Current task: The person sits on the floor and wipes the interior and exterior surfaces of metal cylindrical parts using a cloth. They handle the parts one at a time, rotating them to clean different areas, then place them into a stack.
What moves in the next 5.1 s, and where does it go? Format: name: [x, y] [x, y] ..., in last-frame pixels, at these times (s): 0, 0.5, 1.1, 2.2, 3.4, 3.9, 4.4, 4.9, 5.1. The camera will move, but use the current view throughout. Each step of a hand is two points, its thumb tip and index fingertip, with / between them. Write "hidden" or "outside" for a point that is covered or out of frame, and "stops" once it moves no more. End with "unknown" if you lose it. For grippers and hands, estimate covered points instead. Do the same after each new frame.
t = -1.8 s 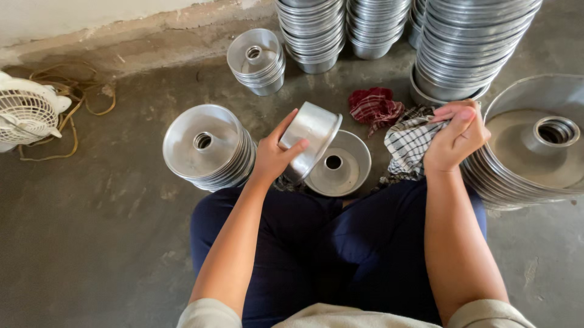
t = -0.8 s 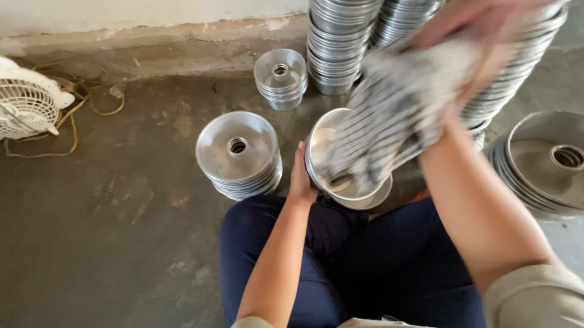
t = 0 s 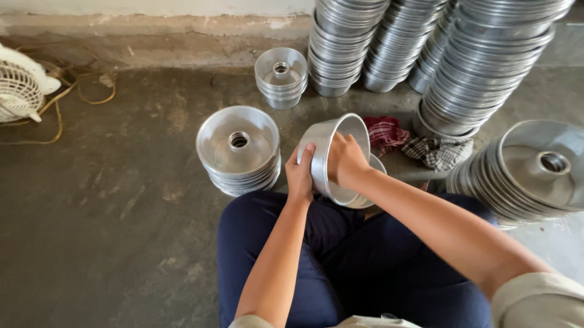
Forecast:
aluminium tube cake pan: [335, 159] [316, 143] [336, 154] [339, 152] [336, 140] [344, 157] [347, 164] [323, 131] [323, 142]
black and white checked cloth: [336, 167] [333, 148] [333, 178] [316, 183] [340, 160] [338, 111] [348, 118] [336, 141] [327, 136]
left hand: [311, 146]/[313, 139] [270, 147]/[275, 131] [301, 146]/[304, 132] [289, 141]/[299, 131] [297, 154]/[309, 148] [340, 167]/[340, 167] [345, 170]/[344, 166] [290, 149]/[292, 138] [306, 146]/[315, 142]
right hand: [327, 168]/[322, 152] [334, 170]/[334, 166] [336, 192]/[327, 183] [330, 206]/[326, 184] [339, 175]/[338, 160] [351, 118]/[349, 104] [367, 125]/[366, 127] [345, 165]/[347, 143] [353, 156]/[344, 132]

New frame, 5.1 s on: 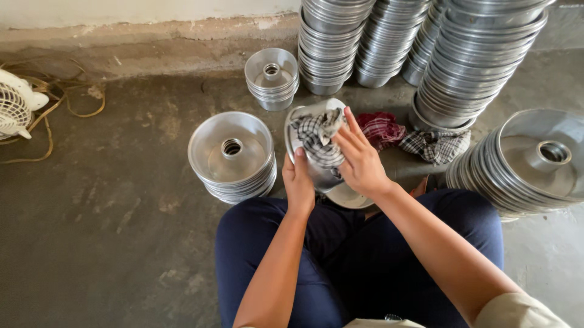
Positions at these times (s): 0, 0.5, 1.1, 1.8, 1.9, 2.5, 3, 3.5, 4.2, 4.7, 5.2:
aluminium tube cake pan: [316, 144] [324, 153] [345, 165] [341, 163] [332, 153] [349, 163] [530, 111] [561, 155] [549, 161] stops
aluminium tube cake pan: [231, 148] [231, 148] [231, 148] [231, 148] [231, 148] [231, 148] [231, 148] [231, 148] [231, 148] [230, 147] [280, 117]
black and white checked cloth: [319, 138] [345, 132] [375, 153] [382, 155] [378, 141] [396, 150] outside outside [287, 126] [274, 149] [338, 136]
left hand: [298, 149]/[307, 145] [298, 154]/[310, 153] [324, 161]/[335, 165] [320, 162]/[325, 171] [290, 151]/[302, 158] [372, 203]/[371, 196] [459, 145]/[437, 107] [495, 163]/[475, 134] [222, 142]/[208, 128] [193, 156]/[182, 151] [247, 142]/[226, 112]
right hand: [347, 157]/[336, 133] [351, 162]/[349, 159] [372, 146]/[362, 155] [383, 132]/[365, 136] [381, 141]/[364, 141] [384, 163]/[396, 152] [554, 157]/outside outside [278, 131]/[289, 125] [267, 146]/[281, 140] [322, 116]/[328, 114]

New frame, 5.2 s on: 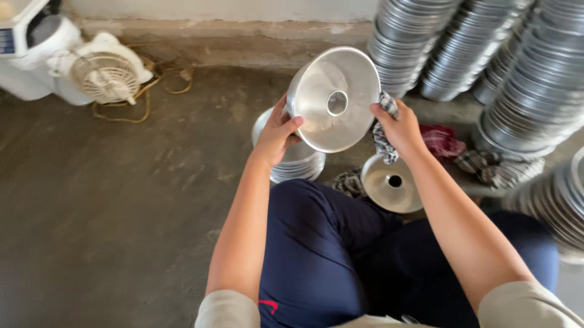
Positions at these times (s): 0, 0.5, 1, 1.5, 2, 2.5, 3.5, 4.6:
aluminium tube cake pan: [334, 100] [398, 126] [402, 138] [377, 142] [376, 143] [373, 146] [381, 151] [382, 141]
black and white checked cloth: [385, 128] [470, 155] [465, 155] [425, 143] [402, 128] [380, 156] [389, 131] [371, 164]
left hand: [302, 119]/[288, 94] [380, 162]/[368, 112] [381, 172]/[378, 122] [350, 141]/[342, 137] [367, 152]/[350, 130] [367, 158]/[348, 127] [360, 147]/[354, 125] [345, 137]/[344, 125]
right hand: [372, 106]/[378, 106] [487, 130]/[481, 145] [489, 134]/[479, 147] [452, 117]/[447, 118] [366, 144]/[368, 131] [374, 133]/[371, 133] [409, 159]/[409, 154] [377, 186]/[378, 171]

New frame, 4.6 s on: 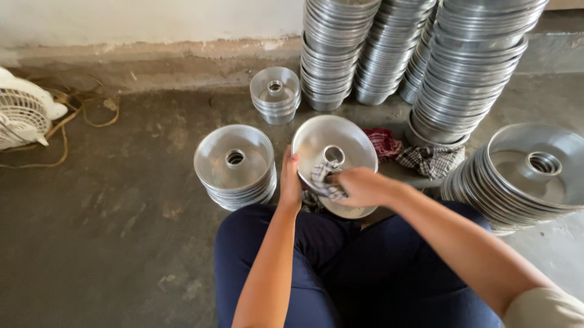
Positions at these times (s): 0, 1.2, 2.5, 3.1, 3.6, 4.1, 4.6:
aluminium tube cake pan: [333, 157] [328, 152] [321, 158] [327, 169] [315, 167] [330, 166] [326, 150]
black and white checked cloth: [327, 179] [314, 136] [329, 143] [351, 175] [336, 145] [371, 149] [345, 154]
left hand: [296, 156]/[294, 142] [317, 167]/[316, 165] [309, 163]/[319, 164] [314, 161]/[320, 161] [328, 175]/[331, 179] [281, 165]/[299, 156] [327, 172]/[329, 165]
right hand: [335, 202]/[334, 185] [314, 169]/[314, 157] [342, 144]/[337, 138] [329, 166]/[333, 165] [327, 164]/[333, 145] [377, 144]/[360, 145] [336, 177]/[338, 163]

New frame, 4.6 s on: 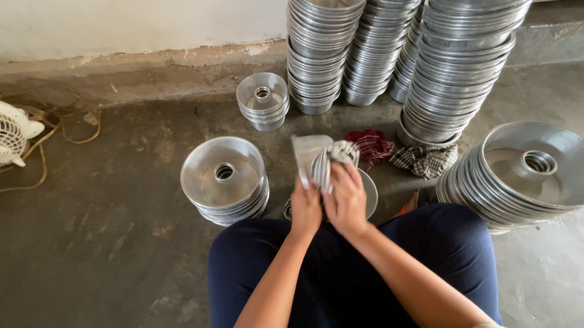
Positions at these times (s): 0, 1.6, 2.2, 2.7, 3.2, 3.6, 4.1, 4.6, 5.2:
aluminium tube cake pan: [313, 159] [540, 165] [500, 161] stops
aluminium tube cake pan: [223, 172] [223, 172] [223, 172] [215, 171] [217, 174] [217, 170] [214, 170] [213, 169] [261, 151]
black and white checked cloth: [332, 162] outside [479, 160] [276, 191] [280, 199] [279, 199] [275, 199] [263, 200] [301, 191]
stack of aluminium tube pans: [226, 188] [226, 188] [226, 188] [226, 188] [220, 191] [221, 189] [219, 190] [217, 190] [262, 177]
left hand: [316, 180]/[318, 173] [495, 164]/[472, 140] [391, 147]/[385, 128] [189, 181]/[168, 169] [180, 185]/[173, 185] [173, 179]/[167, 178] [168, 181]/[163, 178] [168, 182]/[169, 182] [232, 167]/[233, 174]
right hand: [325, 186]/[326, 171] outside [533, 135]/[507, 138] [247, 162]/[263, 148] [253, 171]/[267, 163] [255, 173]/[268, 166] [254, 174]/[263, 167] [249, 182]/[260, 162] [295, 160]/[309, 130]

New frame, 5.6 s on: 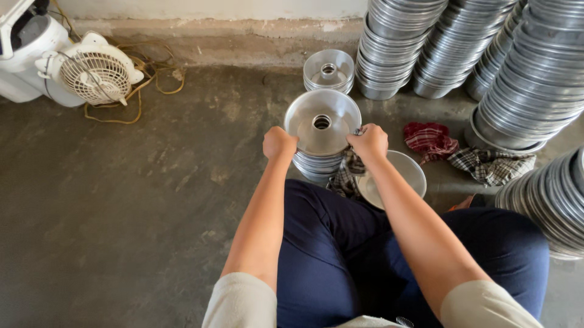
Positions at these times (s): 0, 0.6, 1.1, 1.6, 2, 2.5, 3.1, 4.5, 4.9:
aluminium tube cake pan: [322, 122] [321, 123] [325, 118] [320, 116] [314, 112] [360, 120] [430, 118] [388, 148] [377, 142]
black and white checked cloth: [348, 170] [341, 174] [349, 161] [358, 147] [365, 135] [441, 138] [496, 150] [384, 166] hidden
stack of aluminium tube pans: [319, 148] [318, 151] [320, 147] [317, 146] [317, 153] [320, 133] stops
left hand: [296, 139]/[288, 141] [291, 134]/[284, 131] [299, 138]/[292, 128] [299, 139]/[288, 127] [287, 141]/[283, 129] [322, 137]/[321, 123] [398, 162]/[396, 100] [378, 164]/[361, 137] [376, 158]/[357, 126]
right hand: [348, 137]/[359, 134] [335, 146]/[347, 116] [324, 146]/[325, 147] [323, 145]/[322, 140] [337, 148]/[326, 140] [404, 150]/[394, 143] [507, 128]/[529, 121] [382, 174]/[375, 162] [381, 168]/[371, 147]

